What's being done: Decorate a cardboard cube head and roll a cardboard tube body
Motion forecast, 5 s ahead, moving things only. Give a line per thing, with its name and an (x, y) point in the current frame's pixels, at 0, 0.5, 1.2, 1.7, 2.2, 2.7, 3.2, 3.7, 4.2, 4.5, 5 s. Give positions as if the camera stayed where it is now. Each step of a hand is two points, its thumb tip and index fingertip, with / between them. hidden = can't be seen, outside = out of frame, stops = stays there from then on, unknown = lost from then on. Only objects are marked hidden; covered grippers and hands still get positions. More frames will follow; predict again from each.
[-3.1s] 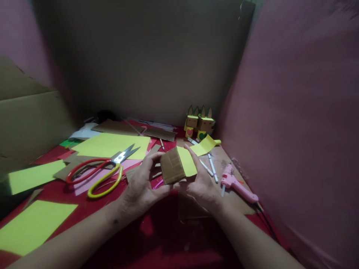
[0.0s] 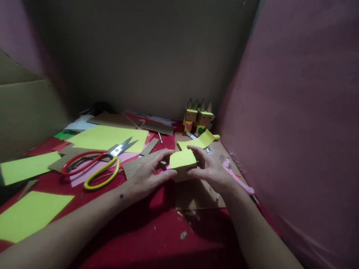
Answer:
cardboard cube with yellow top: (183, 164) (189, 171) (187, 172) (189, 170) (187, 169) (189, 171) stops
left hand: (176, 169)/(177, 154) (175, 176)/(177, 161) (173, 177)/(176, 162) (180, 174)/(179, 159) (177, 176)/(176, 157) (168, 167)/(164, 164) (164, 161)/(157, 167) (163, 160)/(156, 164) (165, 164)/(160, 168) (170, 176)/(169, 156) (180, 183)/(184, 158)
right hand: (185, 174)/(185, 150) (194, 184)/(190, 152) (194, 183)/(187, 156) (193, 175)/(190, 157) (189, 175)/(187, 155) (199, 185)/(187, 153) (217, 146)/(212, 147) (217, 149)/(216, 148) (224, 144)/(227, 145) (228, 141)/(225, 146) (206, 149)/(203, 146)

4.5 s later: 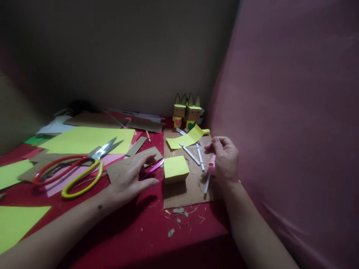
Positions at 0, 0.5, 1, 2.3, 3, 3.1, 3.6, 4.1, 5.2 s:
cardboard cube with yellow top: (176, 170) (178, 169) (170, 160) (169, 166) (173, 163) (174, 163) (165, 158) (166, 163) (167, 164)
white marker with magenta band: (200, 158) (200, 158) (199, 157) (207, 213) (200, 159) (198, 160) (191, 179) (182, 185) (185, 184)
left hand: (157, 176)/(156, 156) (169, 182)/(172, 157) (165, 169)/(163, 152) (168, 208)/(162, 220) (165, 176)/(163, 162) (168, 174)/(165, 165) (159, 162)/(166, 155) (162, 167)/(168, 160) (163, 168)/(169, 160)
right hand: (214, 137)/(211, 142) (195, 145)/(192, 143) (201, 149)/(198, 147) (199, 201)/(198, 217) (188, 151)/(188, 152) (186, 153)/(186, 154) (176, 161)/(173, 156) (168, 175)/(166, 170) (170, 173)/(168, 171)

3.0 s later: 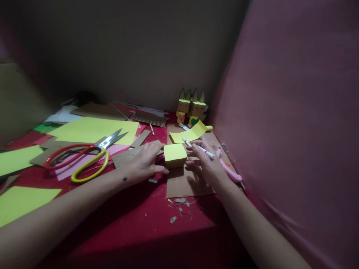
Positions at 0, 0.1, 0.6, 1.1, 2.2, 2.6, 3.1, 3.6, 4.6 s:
cardboard cube with yellow top: (175, 155) (176, 156) (169, 150) (170, 155) stops
white marker with magenta band: (203, 151) (201, 151) (183, 153) (178, 165) stops
left hand: (167, 168)/(166, 155) (171, 166)/(168, 157) (162, 153)/(169, 147) (166, 158)/(171, 152) (167, 159)/(172, 152) stops
right hand: (191, 144)/(191, 145) (189, 146)/(189, 147) (180, 151)/(178, 146) (172, 166)/(170, 160) (173, 163)/(172, 161) (173, 165)/(172, 163) (173, 166)/(173, 163) (172, 166)/(172, 163) (174, 164)/(175, 162)

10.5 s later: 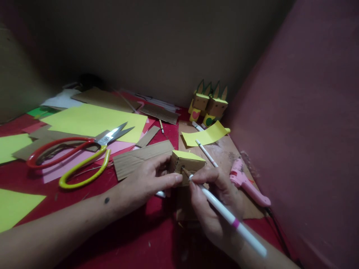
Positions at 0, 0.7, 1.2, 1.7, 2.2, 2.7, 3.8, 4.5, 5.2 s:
white marker with magenta band: (227, 214) (232, 216) (230, 214) (232, 215) (233, 216) (232, 215) (234, 218) stops

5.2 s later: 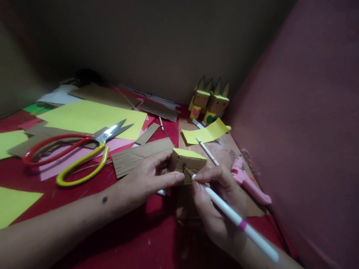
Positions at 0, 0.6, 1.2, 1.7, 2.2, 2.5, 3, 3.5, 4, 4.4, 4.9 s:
cardboard cube with yellow top: (188, 167) (187, 164) (184, 162) (179, 162) (168, 155) (169, 156) stops
white marker with magenta band: (234, 217) (255, 208) (221, 171) (213, 172) (243, 201) (235, 199) (227, 197) stops
left hand: (187, 174)/(188, 161) (185, 170)/(185, 161) (182, 167)/(180, 152) (182, 169)/(182, 154) (179, 160)/(181, 150) unknown
right hand: (196, 182)/(198, 186) (219, 168)/(223, 165) (197, 167)/(204, 149) (186, 174)/(197, 150) (206, 166)/(196, 155) (198, 173)/(194, 168) (190, 168)/(193, 168) (190, 168)/(192, 168) (189, 168)/(191, 169) (190, 168)/(191, 169) (193, 167)/(194, 168)

